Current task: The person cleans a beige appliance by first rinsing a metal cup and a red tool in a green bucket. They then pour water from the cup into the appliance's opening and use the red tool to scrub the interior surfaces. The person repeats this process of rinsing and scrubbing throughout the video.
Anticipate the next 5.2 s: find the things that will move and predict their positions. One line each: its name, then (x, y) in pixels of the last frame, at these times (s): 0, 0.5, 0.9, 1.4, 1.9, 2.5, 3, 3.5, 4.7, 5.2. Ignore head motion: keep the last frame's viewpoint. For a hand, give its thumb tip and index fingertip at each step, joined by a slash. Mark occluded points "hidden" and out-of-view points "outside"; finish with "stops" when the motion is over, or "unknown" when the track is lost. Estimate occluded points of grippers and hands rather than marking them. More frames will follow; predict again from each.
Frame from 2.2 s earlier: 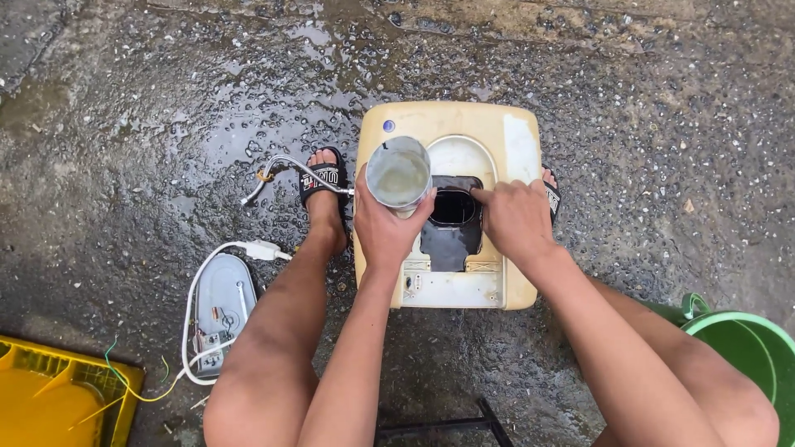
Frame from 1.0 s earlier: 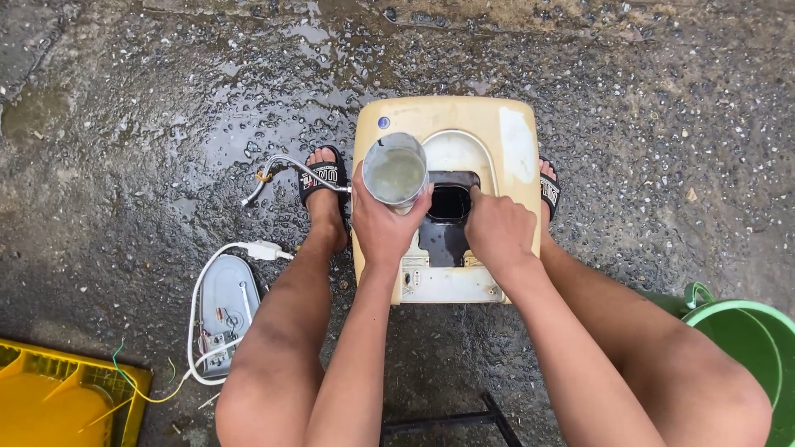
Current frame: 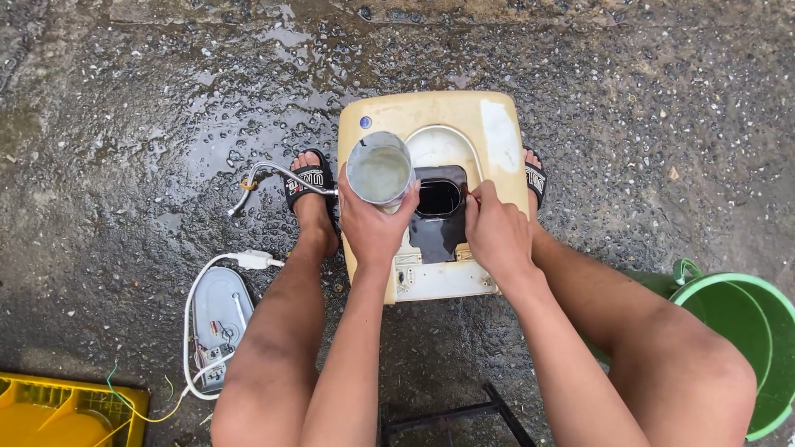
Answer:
dark red scrubbing brush: (475, 201) (458, 219) (446, 222) hidden hidden hidden hidden hidden hidden hidden
left hand: (415, 186)/(350, 162) (415, 184)/(350, 159) (415, 184)/(349, 157) (349, 162)/(330, 153) (387, 174)/(341, 157) (385, 170)/(338, 154) (387, 172)/(343, 154) (420, 181)/(354, 154) stops
right hand: (471, 203)/(476, 206) (463, 233)/(465, 236) (445, 243)/(450, 244) (446, 238)/(458, 217) (440, 256)/(460, 222) (443, 243)/(459, 209) (446, 237)/(462, 207) (447, 238)/(460, 209) (454, 239)/(465, 208) (443, 242)/(458, 211)

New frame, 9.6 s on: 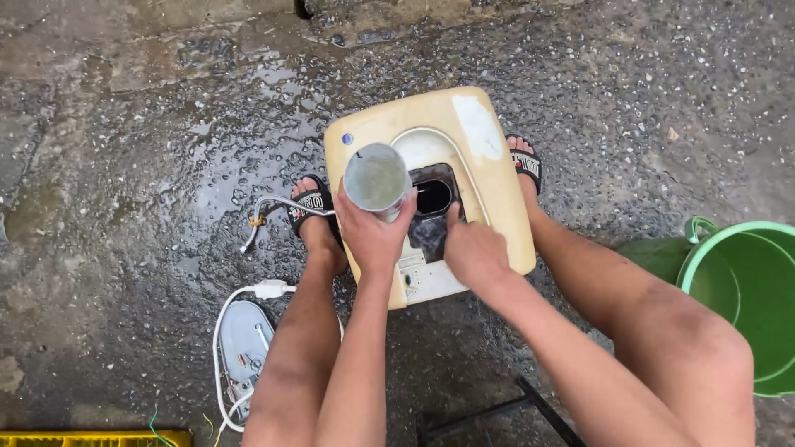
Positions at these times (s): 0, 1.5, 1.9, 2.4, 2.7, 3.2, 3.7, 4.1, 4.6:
translucent cup with printed label: (378, 180) (442, 254) (408, 266) (328, 230) (348, 191) (312, 171) (305, 198) (321, 219) (304, 251)
dark red scrubbing brush: hidden (550, 129) (558, 133) (566, 134) (571, 134) (572, 146) (428, 69) (417, 73) (455, 112)
left hand: (414, 194)/(350, 175) (470, 279)/(426, 275) (445, 289)/(395, 263) (350, 252)/(304, 207) (341, 210)/(350, 163) (317, 189)/(330, 143) (335, 200)/(277, 215) (352, 218)/(318, 226) (328, 241)/(301, 257)
right hand: (458, 237)/(457, 203) (558, 143)/(538, 116) (562, 144)/(550, 119) (572, 147)/(557, 119) (577, 146)/(560, 121) (582, 159)/(569, 138) (435, 87)/(439, 94) (421, 88)/(421, 89) (455, 127)/(454, 121)

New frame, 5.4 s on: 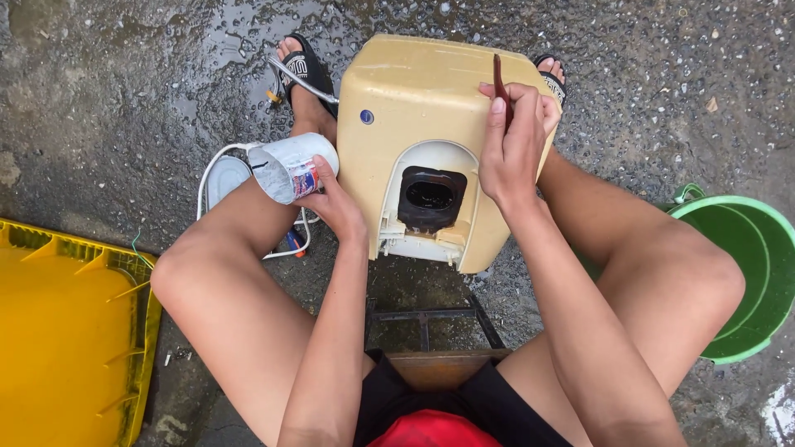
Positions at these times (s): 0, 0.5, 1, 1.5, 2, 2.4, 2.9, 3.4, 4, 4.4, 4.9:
translucent cup with printed label: (293, 168) (297, 162) (307, 115) (308, 102) (354, 119) (366, 148) (354, 149) (356, 132) (371, 145) stops
dark red scrubbing brush: (499, 84) (511, 65) outside (593, 35) outside (611, 260) (604, 263) (598, 265) (593, 263) (586, 264) (594, 265)
beige water heater: (437, 170) (439, 165) (436, 151) stops
left hand: (320, 159)/(286, 176) (327, 156)/(290, 168) (349, 123)/(283, 131) (351, 116)/(274, 120) (397, 142)/(314, 105) (391, 164)/(348, 136) (383, 165)/(345, 137) (382, 159)/(331, 125) (402, 172)/(353, 137) stops
right hand: (498, 102)/(496, 98) (511, 85)/(503, 79) (505, 16)/(492, 28) (601, 65)/(574, 52) outside (620, 270)/(615, 263) (574, 278)/(575, 278) (602, 262)/(590, 262) (594, 259)/(590, 251) (595, 261)/(585, 257) (606, 256)/(593, 256)

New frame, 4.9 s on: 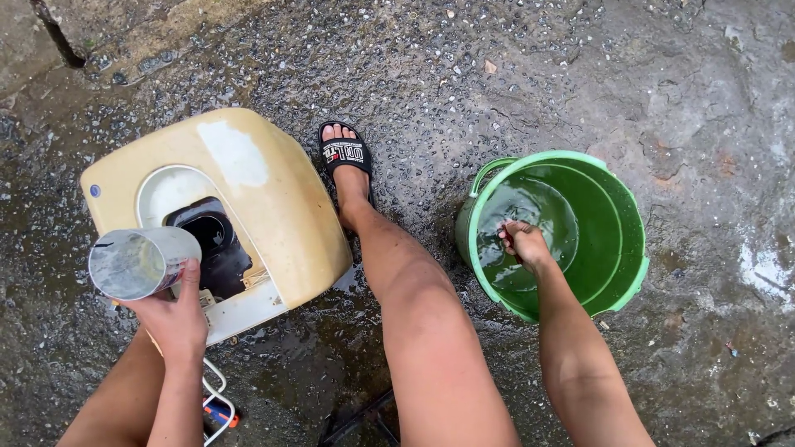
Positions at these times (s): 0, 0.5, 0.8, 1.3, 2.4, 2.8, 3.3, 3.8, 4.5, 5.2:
translucent cup with printed label: (142, 262) (143, 261) (143, 264) (144, 265) (142, 262) (143, 263) (365, 177) (548, 196) (501, 222) (507, 212)
dark red scrubbing brush: (506, 236) (507, 235) (507, 232) (501, 234) (507, 242) (506, 242) (545, 204) hidden hidden hidden
left hand: (192, 264)/(118, 265) (194, 264)/(122, 266) (193, 266)/(119, 265) (195, 265)/(120, 266) (193, 264)/(119, 267) (195, 264)/(122, 266) (383, 235)/(332, 149) (454, 222)/(432, 121) (274, 291)/(253, 260) (269, 296)/(257, 264)
right hand: (508, 222)/(499, 228) (508, 227)/(499, 218) (507, 225)/(504, 219) (503, 231)/(497, 222) (505, 234)/(497, 229) (504, 236)/(496, 232) (516, 208)/(523, 184) (532, 228)/(563, 174) (495, 239)/(517, 210) (497, 235)/(521, 197)

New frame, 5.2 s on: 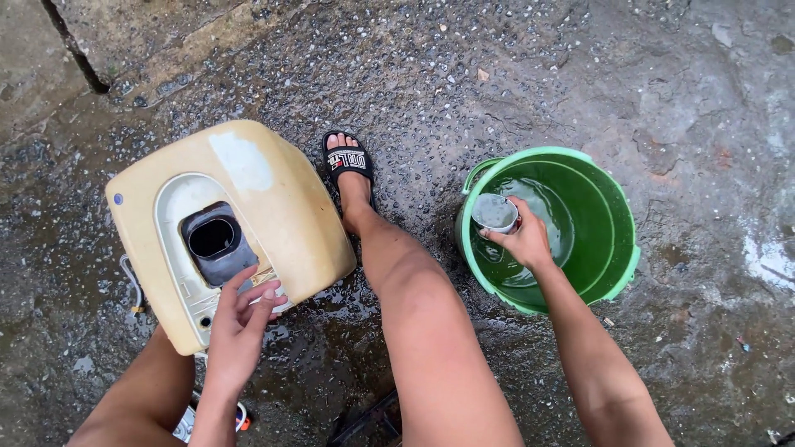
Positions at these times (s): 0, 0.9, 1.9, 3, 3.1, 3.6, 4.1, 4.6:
translucent cup with printed label: (496, 215) (462, 159) (155, 241) (156, 234) (158, 233) (166, 216) (163, 214) (159, 213)
dark red scrubbing brush: hidden (504, 192) (283, 227) (249, 151) (254, 152) (295, 183) (312, 192) (253, 254)
beige water heater: (224, 233) (224, 233) (224, 233) (242, 251) (245, 252) (241, 269) (251, 270) (241, 274)
left hand: (267, 299)/(256, 270) (309, 273)/(273, 215) (189, 241)/(132, 231) (193, 234)/(128, 238) (197, 233)/(130, 235) (206, 225)/(136, 211) (207, 214)/(133, 217) (205, 215)/(131, 218)
right hand: (487, 237)/(508, 200) (440, 207)/(479, 121) (284, 238)/(270, 214) (252, 156)/(249, 152) (257, 157)/(256, 152) (297, 188)/(297, 184) (314, 196)/(315, 192) (258, 257)/(257, 253)

